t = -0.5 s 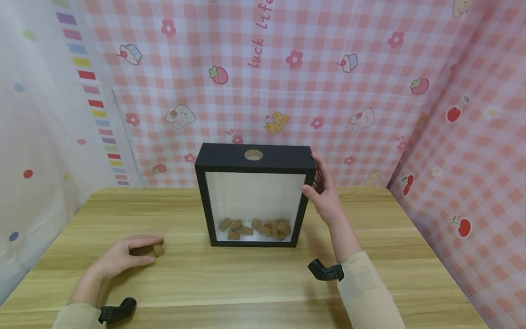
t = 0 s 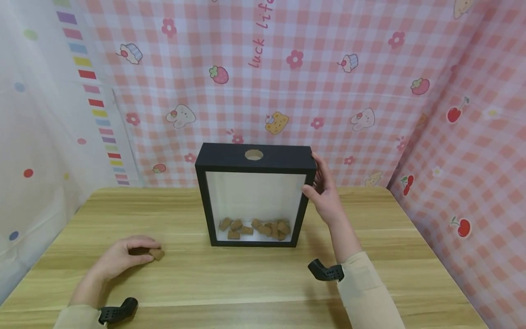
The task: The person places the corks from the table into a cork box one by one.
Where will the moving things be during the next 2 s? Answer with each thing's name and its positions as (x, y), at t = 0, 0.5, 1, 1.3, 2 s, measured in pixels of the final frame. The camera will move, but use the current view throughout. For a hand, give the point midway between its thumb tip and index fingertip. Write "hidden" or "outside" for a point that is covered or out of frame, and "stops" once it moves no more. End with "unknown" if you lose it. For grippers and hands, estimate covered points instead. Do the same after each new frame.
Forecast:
brown cork: (156, 254) (158, 246) (168, 226) (172, 207) (208, 160)
left hand: (160, 247) (162, 242) (171, 223) (174, 204) (207, 158)

